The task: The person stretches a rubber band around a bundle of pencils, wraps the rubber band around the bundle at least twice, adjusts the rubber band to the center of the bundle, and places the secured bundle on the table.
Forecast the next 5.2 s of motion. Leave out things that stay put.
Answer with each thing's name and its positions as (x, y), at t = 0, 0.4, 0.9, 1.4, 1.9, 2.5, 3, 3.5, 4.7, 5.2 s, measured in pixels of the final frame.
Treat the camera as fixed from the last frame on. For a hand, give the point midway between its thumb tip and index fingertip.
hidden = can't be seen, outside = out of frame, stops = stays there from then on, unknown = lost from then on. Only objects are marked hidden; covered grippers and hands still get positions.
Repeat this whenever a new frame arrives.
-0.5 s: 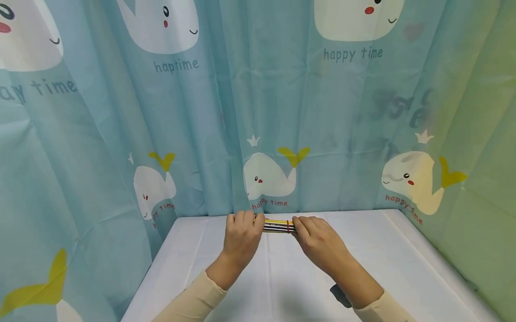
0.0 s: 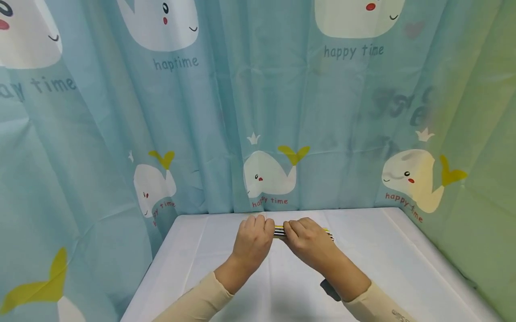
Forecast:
bundle of pencils: (283, 233) (279, 229) (279, 234) (279, 229) (279, 239) (277, 259) (276, 266) (279, 266) stops
red rubber band: (285, 227) (282, 229) (279, 229) (277, 229) (281, 239) (278, 259) (278, 266) stops
left hand: (265, 225) (256, 225) (263, 230) (258, 225) (268, 242) (263, 262) (262, 270) (250, 237) (256, 240) (253, 242)
right hand: (284, 229) (291, 230) (283, 233) (288, 230) (290, 242) (290, 264) (289, 272) (309, 236) (301, 240) (306, 242)

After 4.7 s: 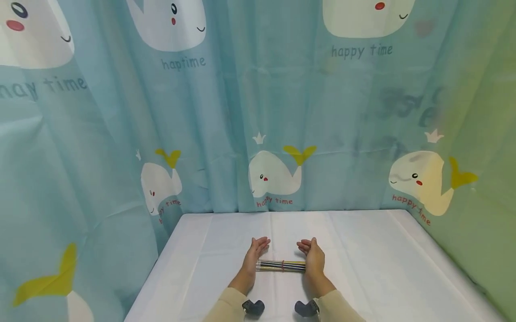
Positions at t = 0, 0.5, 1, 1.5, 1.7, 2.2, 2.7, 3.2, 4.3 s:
left hand: (261, 240) (258, 242) (251, 237) (267, 245) (269, 251) (273, 259) (279, 261) (278, 263) (266, 246)
right hand: (306, 241) (311, 243) (318, 233) (293, 243) (286, 264) (288, 268) (282, 270) (281, 269) (310, 241)

